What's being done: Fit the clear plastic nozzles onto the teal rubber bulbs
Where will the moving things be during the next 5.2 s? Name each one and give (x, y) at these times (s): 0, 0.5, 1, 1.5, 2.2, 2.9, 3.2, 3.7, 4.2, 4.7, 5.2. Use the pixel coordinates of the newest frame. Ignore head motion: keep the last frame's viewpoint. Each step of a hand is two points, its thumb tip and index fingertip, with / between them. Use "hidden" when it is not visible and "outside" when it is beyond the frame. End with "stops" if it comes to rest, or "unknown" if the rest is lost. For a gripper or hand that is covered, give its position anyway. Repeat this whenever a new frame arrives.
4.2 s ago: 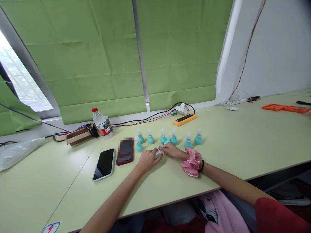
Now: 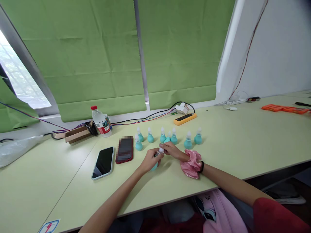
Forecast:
teal rubber bulb with clear nozzle: (156, 161) (156, 162) (160, 152) (158, 154) (160, 155) (161, 152) (157, 159) (156, 159) (157, 155) (157, 152) (156, 150)
left hand: (163, 154)/(164, 157) (163, 151)/(162, 159) (162, 152)/(160, 156) (163, 152)/(161, 157) (164, 153)/(162, 156) (163, 154)/(161, 151) (163, 150)/(163, 155) (163, 150)/(160, 159) (162, 152)/(160, 159) (162, 150)/(161, 146) (161, 148)/(162, 145)

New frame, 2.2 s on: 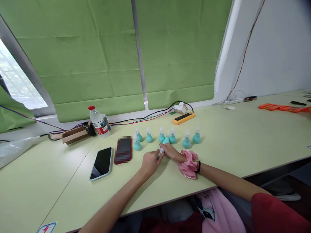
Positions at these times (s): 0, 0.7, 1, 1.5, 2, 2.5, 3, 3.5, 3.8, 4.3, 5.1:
teal rubber bulb with clear nozzle: (159, 155) (160, 152) (156, 159) (155, 159) (155, 155) (155, 152) (154, 150) (158, 152) (158, 152) (155, 147) (157, 144)
left hand: (163, 153)/(160, 156) (162, 154)/(159, 151) (162, 150)/(161, 155) (161, 150)/(159, 159) (161, 152)/(158, 159) (161, 150)/(160, 146) (159, 148)/(161, 145) (159, 147)/(161, 144) (160, 148)/(161, 148) (155, 146)/(157, 143) (143, 142)/(140, 139)
right hand: (159, 144)/(165, 152) (159, 144)/(165, 151) (160, 141)/(166, 150) (160, 143)/(165, 149) (159, 145)/(166, 151) (159, 142)/(165, 149) (158, 147)/(161, 149) (159, 145)/(156, 142) (158, 145)/(156, 142) (157, 152)/(156, 144) (158, 146)/(157, 142)

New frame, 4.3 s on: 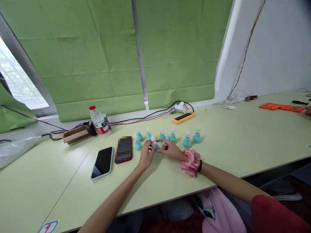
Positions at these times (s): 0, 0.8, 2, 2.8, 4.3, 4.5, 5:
teal rubber bulb with clear nozzle: (155, 147) (157, 143) (157, 143) (160, 145) (180, 129) stops
teal rubber bulb with clear nozzle: (138, 144) (140, 144) (139, 142) (143, 143) (149, 149) (154, 148) (160, 148)
left hand: (155, 145)/(157, 143) (143, 141)/(140, 138) (139, 138)/(135, 133) (140, 136)/(140, 136) (146, 138)/(147, 142) (144, 136)/(148, 138) (152, 144)/(153, 144)
right hand: (157, 151)/(156, 143) (158, 146)/(157, 142) (159, 146)/(158, 141) (159, 146)/(160, 143) (180, 114)/(183, 113) (172, 118)/(173, 114) (157, 150)/(156, 146)

